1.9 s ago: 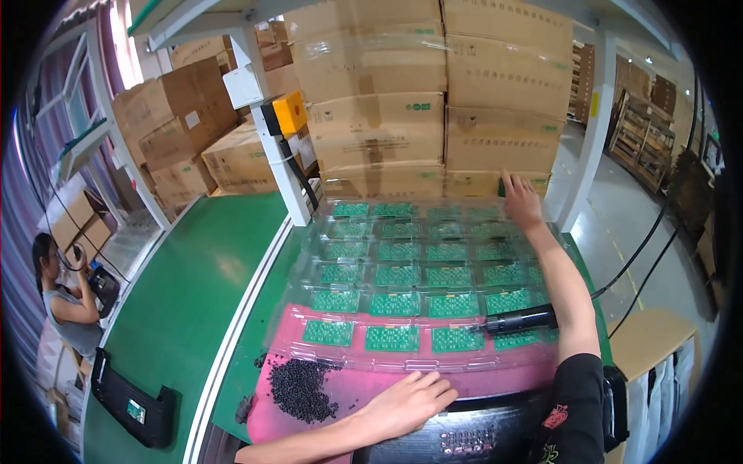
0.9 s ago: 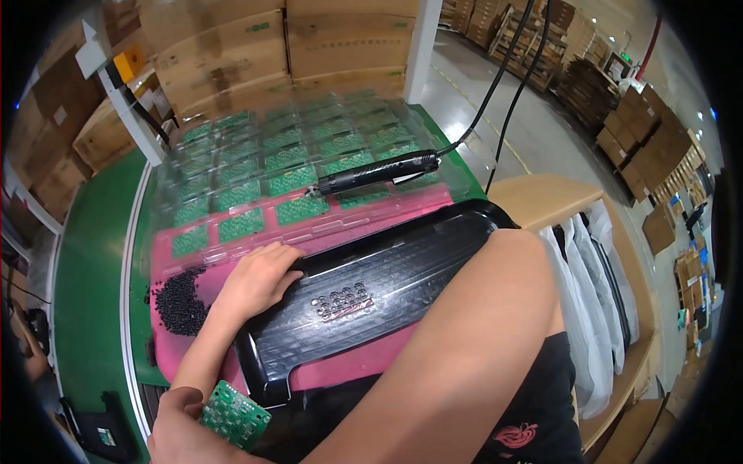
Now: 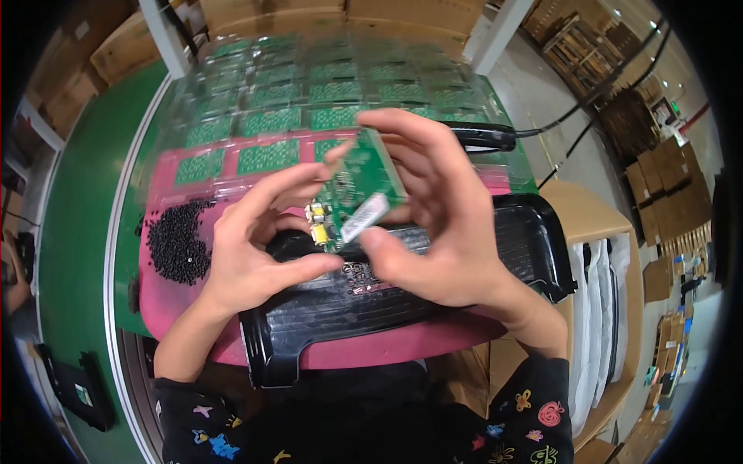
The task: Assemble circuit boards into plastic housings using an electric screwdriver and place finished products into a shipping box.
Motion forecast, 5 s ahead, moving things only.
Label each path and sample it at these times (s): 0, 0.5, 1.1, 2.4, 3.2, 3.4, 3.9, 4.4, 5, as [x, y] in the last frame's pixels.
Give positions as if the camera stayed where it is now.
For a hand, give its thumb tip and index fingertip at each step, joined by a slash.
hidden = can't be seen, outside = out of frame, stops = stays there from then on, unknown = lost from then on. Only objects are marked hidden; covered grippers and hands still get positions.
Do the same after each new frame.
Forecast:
green circuit board: [358, 191] [384, 275] stops
black electric screwdriver: [470, 137] [470, 137] [470, 137] [488, 200] [510, 248] [498, 260] [511, 287] [494, 294] [520, 288]
left hand: [337, 265]/[309, 160] [348, 302]/[362, 256] [348, 301]/[361, 259] [365, 298]/[378, 261] [362, 288]/[351, 274] [354, 288]/[344, 276] [359, 286]/[357, 276] [355, 290]/[356, 281] [355, 295]/[349, 286]
right hand: [362, 237]/[360, 122] [421, 296]/[418, 245] [417, 296]/[411, 250] [582, 148]/[502, 143] [613, 228]/[537, 203] [604, 255]/[521, 226] [610, 328]/[561, 264] [579, 362]/[533, 286] [602, 346]/[558, 275]

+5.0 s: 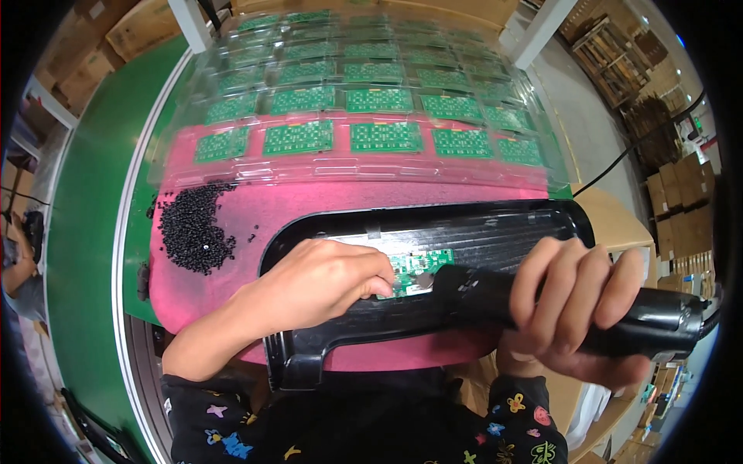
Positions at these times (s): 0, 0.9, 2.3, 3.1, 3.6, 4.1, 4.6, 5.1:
black electric screwdriver: [569, 307] [557, 206] [535, 293] [474, 224] [471, 219] [531, 277] [513, 288] [460, 322]
left hand: [387, 295]/[381, 285] [382, 283]/[379, 274] [383, 260]/[375, 256] [363, 254]/[362, 241] [369, 266]/[360, 253] [381, 282]/[378, 268] [384, 282]/[376, 271] [379, 251]/[368, 242]
right hand: [641, 377]/[613, 302] [551, 209]/[506, 194] [609, 374]/[569, 281] [476, 252]/[438, 205] [446, 248]/[413, 192] [649, 303]/[586, 247] [534, 369]/[476, 275] [474, 414]/[434, 309]

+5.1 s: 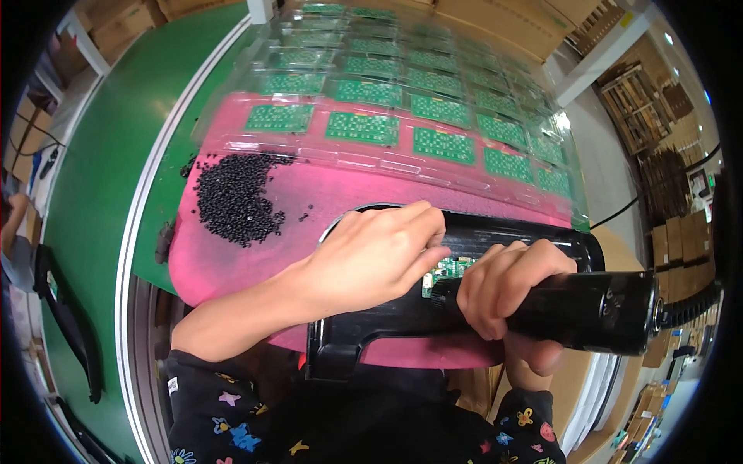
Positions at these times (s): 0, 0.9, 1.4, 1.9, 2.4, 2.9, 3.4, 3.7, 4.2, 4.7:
black plastic housing: [450, 290] [450, 290] [450, 290] [450, 290] [460, 285] [508, 283] hidden hidden hidden [49, 298]
green circuit board: [449, 276] [449, 276] [449, 276] [449, 276] [449, 276] [457, 282] hidden hidden hidden [50, 302]
black electric screwdriver: [551, 306] [585, 296] [610, 284] [598, 278] [552, 218] [534, 147] stops
left hand: [436, 250]/[427, 239] [434, 291]/[434, 276] [432, 291]/[410, 158] [362, 167]/[351, 137] [391, 227]/[393, 208] [379, 213]/[375, 201] unknown
right hand: [558, 383]/[516, 301] [652, 332]/[609, 278] [640, 308]/[593, 259] [619, 306]/[573, 261] [602, 204]/[587, 188] [560, 234]/[611, 212] [580, 335]/[583, 329] [550, 333]/[553, 328] [591, 352]/[591, 352] [580, 363]/[604, 352]

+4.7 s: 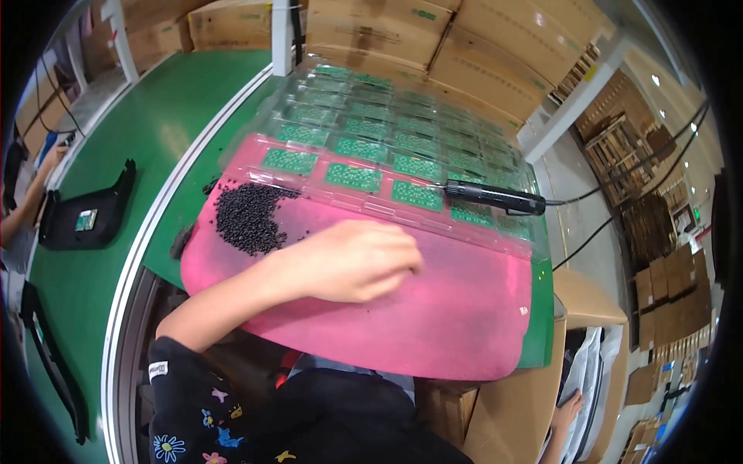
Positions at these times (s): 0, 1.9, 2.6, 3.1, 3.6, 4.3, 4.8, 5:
black plastic housing: hidden [628, 382] [612, 350] [434, 340] [420, 305] [431, 287] [419, 294] [419, 299]
green circuit board: [371, 81] [371, 81] [371, 81] [371, 81] [371, 81] [367, 75] [439, 96] [489, 145]
left hand: [397, 271]/[410, 261] outside/[507, 452] [514, 382]/[576, 347] [350, 278]/[385, 263] [374, 251]/[380, 234] [375, 274]/[377, 261] [396, 316]/[397, 302] [445, 408]/[448, 380]
right hand: [557, 401]/[581, 388] [618, 377]/[644, 371] [656, 366]/[677, 320] [459, 393]/[463, 343] [412, 145]/[409, 127] [373, 92]/[384, 74] [452, 153]/[462, 95] [489, 207]/[511, 147]

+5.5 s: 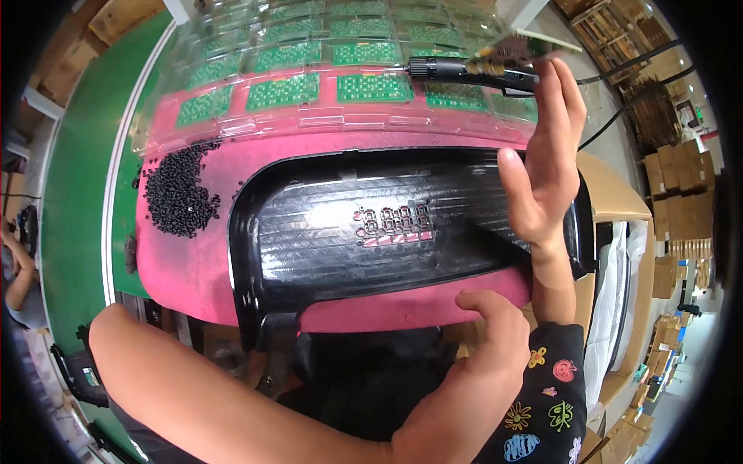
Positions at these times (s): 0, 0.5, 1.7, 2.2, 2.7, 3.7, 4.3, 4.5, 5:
black electric screwdriver: [478, 73] [478, 73] [478, 73] [478, 73] [478, 73] [478, 73] [483, 77] [495, 78] [563, 63]
green circuit board: [522, 49] [431, 122] [398, 224] stops
left hand: [499, 356]/[492, 316] [403, 203]/[417, 112] [349, 262]/[357, 204] [346, 258]/[352, 203] [343, 258]/[354, 199] [226, 191]/[225, 158] [219, 194]/[219, 169] [246, 200]/[249, 167] [243, 164]/[249, 152]
right hand: [503, 144]/[546, 64] [471, 259]/[467, 123] [438, 244]/[442, 201] [436, 245]/[440, 199] [435, 258]/[424, 191] [288, 371]/[286, 354] [443, 75]/[463, 54] [468, 65]/[484, 67] [531, 40]/[504, 25]

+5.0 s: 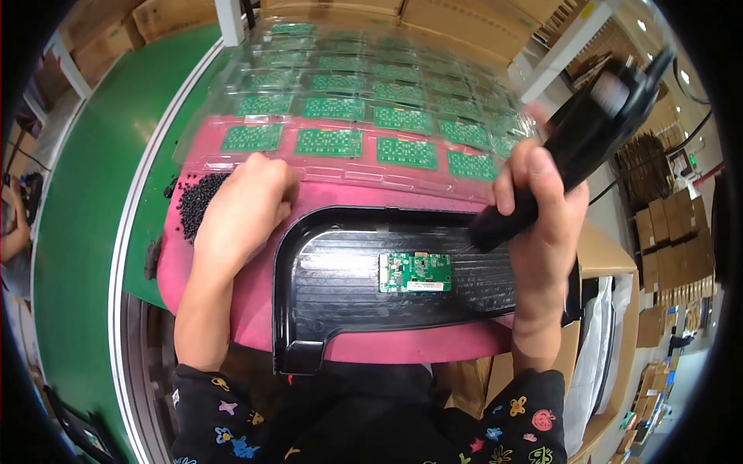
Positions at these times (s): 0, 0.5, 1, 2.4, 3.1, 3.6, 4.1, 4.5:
black electric screwdriver: [565, 157] [561, 279] [554, 306] [562, 221] [548, 294] [529, 287] [526, 269] [519, 256]
left hand: [280, 202]/[288, 192] [402, 277]/[405, 265] [406, 285]/[401, 270] [341, 274]/[380, 269] [411, 288]/[416, 265] [386, 254]/[405, 233] [371, 252]/[392, 232] [369, 251]/[382, 233]
right hand: [546, 142]/[525, 121] [637, 275]/[616, 232] [623, 328]/[609, 266] [510, 222]/[512, 200] [607, 299]/[589, 258] [545, 296]/[522, 249] [464, 305]/[465, 251] [490, 286]/[477, 234]

